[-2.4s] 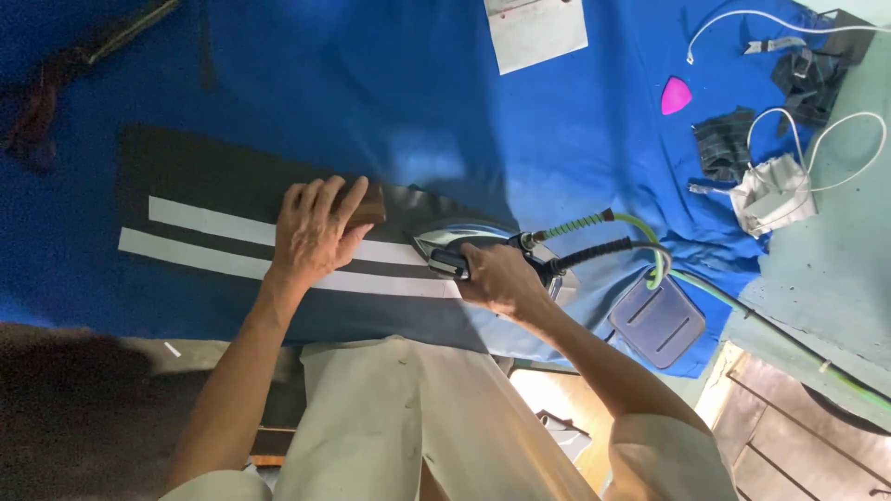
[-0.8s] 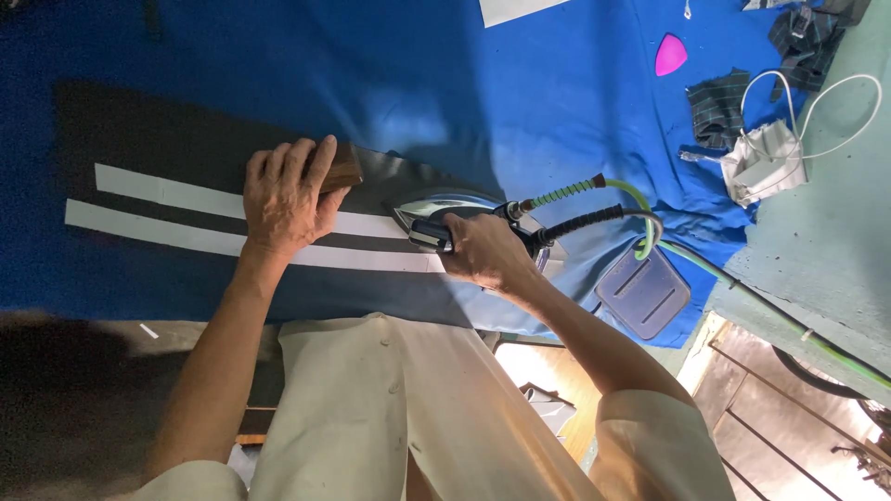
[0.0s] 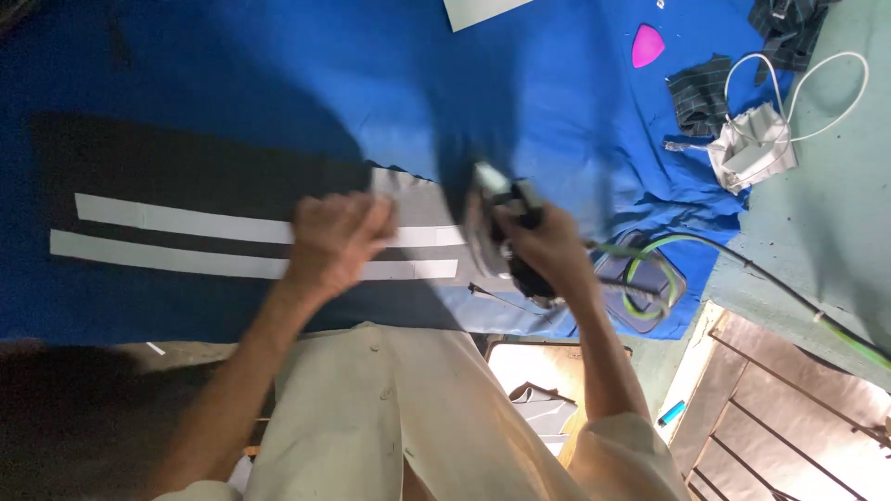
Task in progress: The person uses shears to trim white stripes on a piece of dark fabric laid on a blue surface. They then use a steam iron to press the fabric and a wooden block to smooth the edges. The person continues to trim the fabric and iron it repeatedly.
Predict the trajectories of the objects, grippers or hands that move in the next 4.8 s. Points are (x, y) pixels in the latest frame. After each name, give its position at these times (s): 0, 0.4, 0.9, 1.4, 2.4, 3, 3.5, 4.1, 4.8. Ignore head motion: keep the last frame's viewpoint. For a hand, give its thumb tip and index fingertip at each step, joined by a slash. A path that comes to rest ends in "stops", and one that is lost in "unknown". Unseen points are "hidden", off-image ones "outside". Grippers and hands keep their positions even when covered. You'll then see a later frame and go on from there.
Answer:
steam iron: (504, 237) (562, 265) (421, 207) (406, 201) (323, 192) (305, 181) (304, 180) (306, 180) (168, 157)
wooden block: (348, 216) (427, 213) (227, 5) stops
left hand: (379, 237)/(389, 203) (444, 240)/(469, 215) (240, 212)/(237, 184) (199, 245)/(201, 225) (143, 226)/(135, 203) (112, 220)/(110, 198) (109, 206)/(103, 182) (107, 203)/(101, 179) (51, 189)/(48, 164)
right hand: (497, 222)/(506, 227) (546, 253)/(565, 280) (395, 241)/(402, 220) (383, 228)/(400, 214) (305, 231)/(307, 208) (290, 224)/(306, 204) (289, 223)/(299, 203) (293, 220)/(297, 203) (152, 195)/(166, 171)

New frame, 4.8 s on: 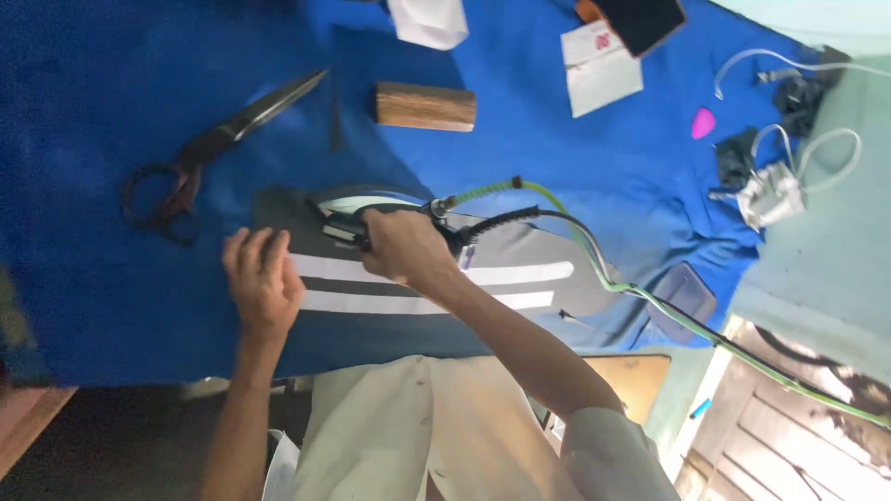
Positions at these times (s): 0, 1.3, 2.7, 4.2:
steam iron: (383, 225) (308, 208) (440, 261) (540, 232)
wooden block: (425, 107) (425, 107) (326, 207) (417, 219)
large metal shears: (209, 145) (144, 95) (171, 85) (171, 85)
left hand: (281, 252)/(288, 233) (151, 110)/(115, 76) (325, 228)/(359, 196) (436, 237)/(458, 210)
right hand: (372, 256)/(379, 236) (291, 239)/(302, 228) (428, 288)/(427, 280) (533, 258)/(531, 246)

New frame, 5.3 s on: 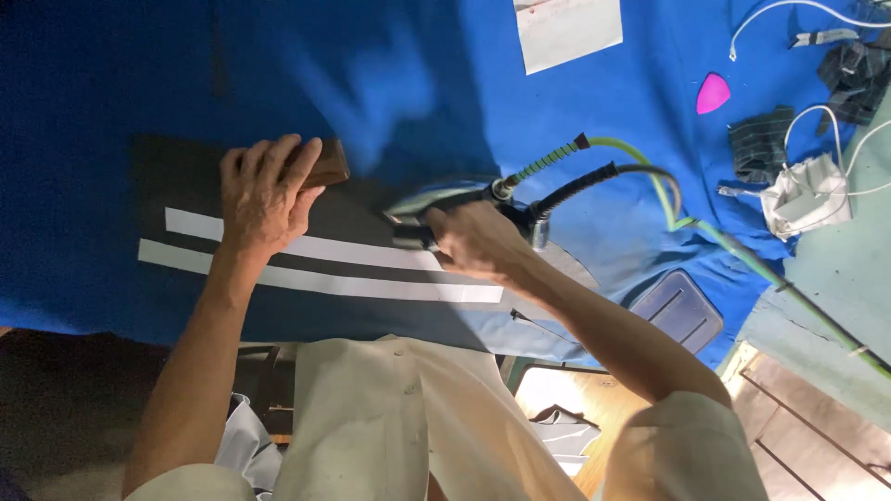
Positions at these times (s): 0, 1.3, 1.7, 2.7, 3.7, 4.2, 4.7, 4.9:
steam iron: (462, 220) (594, 261) (512, 264) (489, 246) (475, 241) stops
wooden block: (299, 166) (472, 217) (440, 133) (456, 198) (438, 193) stops
left hand: (324, 184)/(319, 143) (474, 233)/(507, 211) (452, 159)/(459, 112) (462, 219)/(474, 186) (449, 212)/(460, 174) stops
right hand: (439, 255)/(451, 248) (616, 263)/(626, 274) (527, 295)/(523, 281) (487, 282)/(493, 270) stops

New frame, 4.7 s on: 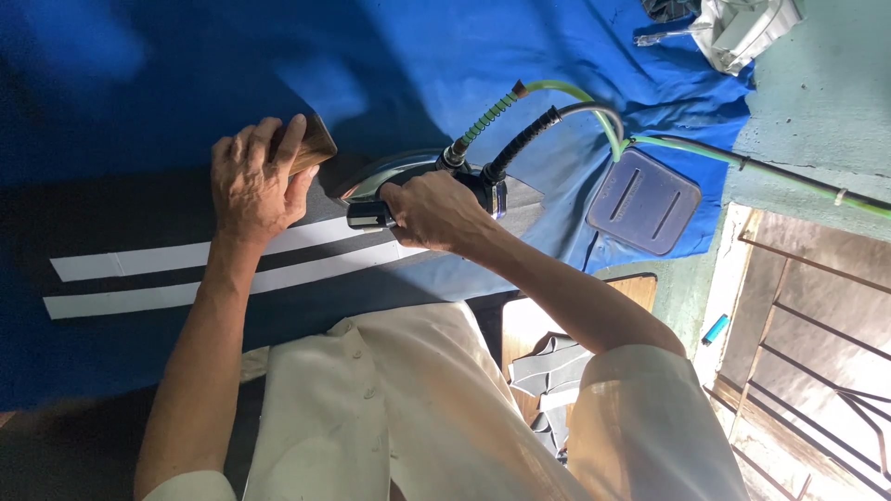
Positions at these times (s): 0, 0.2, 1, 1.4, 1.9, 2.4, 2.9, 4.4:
steam iron: (418, 195) (418, 195) (460, 185) (612, 242) (616, 240) (627, 235) (627, 235) hidden
wooden block: (290, 147) (289, 147) (299, 157) (457, 192) (302, 63) (302, 63) hidden hidden
dark fabric with white stripes: (276, 230) (276, 230) (276, 230) (276, 230) (276, 230) (276, 230) (276, 230) (231, 246)
left hand: (316, 165)/(301, 120) (317, 165)/(302, 120) (337, 182)/(326, 138) (474, 212)/(485, 181) (328, 132)/(320, 81) outside outside outside
right hand: (395, 223)/(399, 213) (394, 223)/(399, 213) (449, 199)/(456, 179) (627, 212)/(630, 243) (659, 204)/(651, 230) (494, 270)/(469, 263) (96, 347)/(110, 338) (60, 366)/(50, 371)

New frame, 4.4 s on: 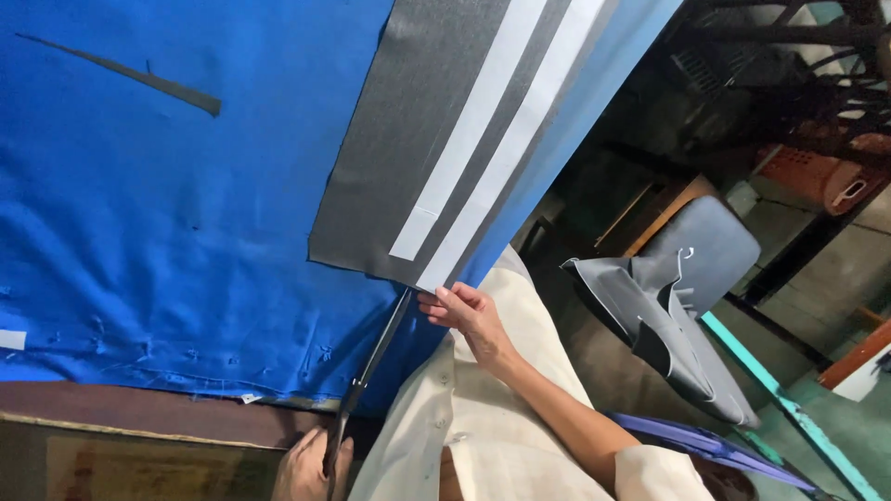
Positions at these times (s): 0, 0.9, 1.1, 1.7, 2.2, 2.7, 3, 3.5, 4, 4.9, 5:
large metal shears: (361, 381) (368, 350) (370, 348) (370, 348) (370, 348) (377, 337) (386, 326) (398, 307) (408, 294) (426, 268) (428, 265)
dark fabric with white stripes: (445, 77) (437, 99) (439, 103) (440, 102) (442, 94) (449, 80) (455, 71) (466, 54) (478, 27) outside outside
left hand: (349, 440)/(339, 444) (353, 399)/(349, 406) (354, 398)/(351, 405) (356, 396)/(353, 401) (355, 398)/(352, 402) (360, 386)/(358, 397) (373, 378)/(370, 381) (387, 359)/(385, 360) (398, 345)/(395, 349) (420, 316)/(414, 325) (422, 314)/(418, 321)
right hand: (437, 291)/(433, 301) (431, 294)/(430, 303) (431, 295)/(433, 305) (431, 293)/(430, 305) (449, 276)/(448, 293) (453, 272)/(450, 288) (452, 273)/(453, 289) (477, 244)/(475, 251) (486, 225)/(483, 245) (502, 197)/(503, 213) (504, 198)/(501, 212)

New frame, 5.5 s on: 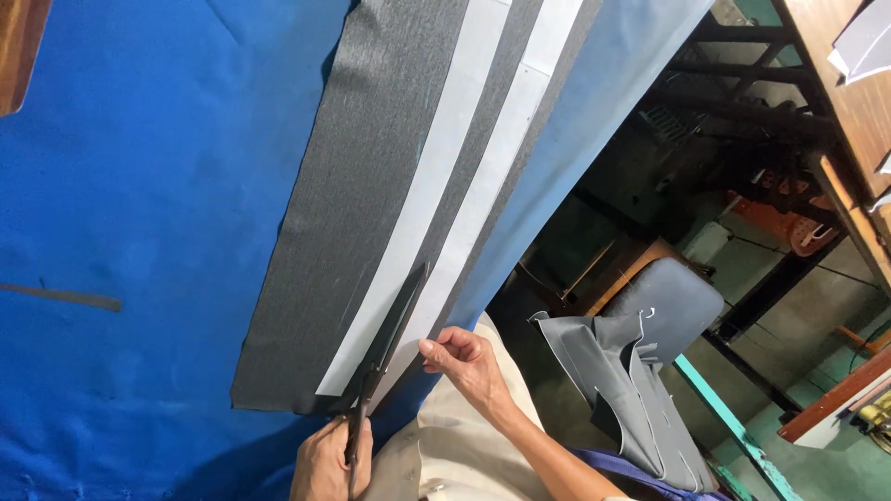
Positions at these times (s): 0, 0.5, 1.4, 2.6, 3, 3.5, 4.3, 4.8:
large metal shears: (374, 372) (388, 353) (411, 315) (437, 266) (447, 254) (456, 236) (471, 190) (477, 170)
dark fabric with white stripes: (411, 156) (414, 160) (422, 154) (441, 135) (440, 141) stops
left hand: (369, 424)/(367, 426) (383, 406)/(382, 407) (414, 369)/(404, 381) (439, 319)/(430, 340) (450, 306)/(441, 327) (459, 286)/(451, 310) (477, 239)/(467, 273) (482, 222)/(476, 259)
right hand: (424, 346)/(425, 357) (433, 337)/(432, 349) (488, 248)/(487, 251) (548, 139)/(534, 149) (543, 145)/(538, 156) (537, 151)/(535, 161) stops

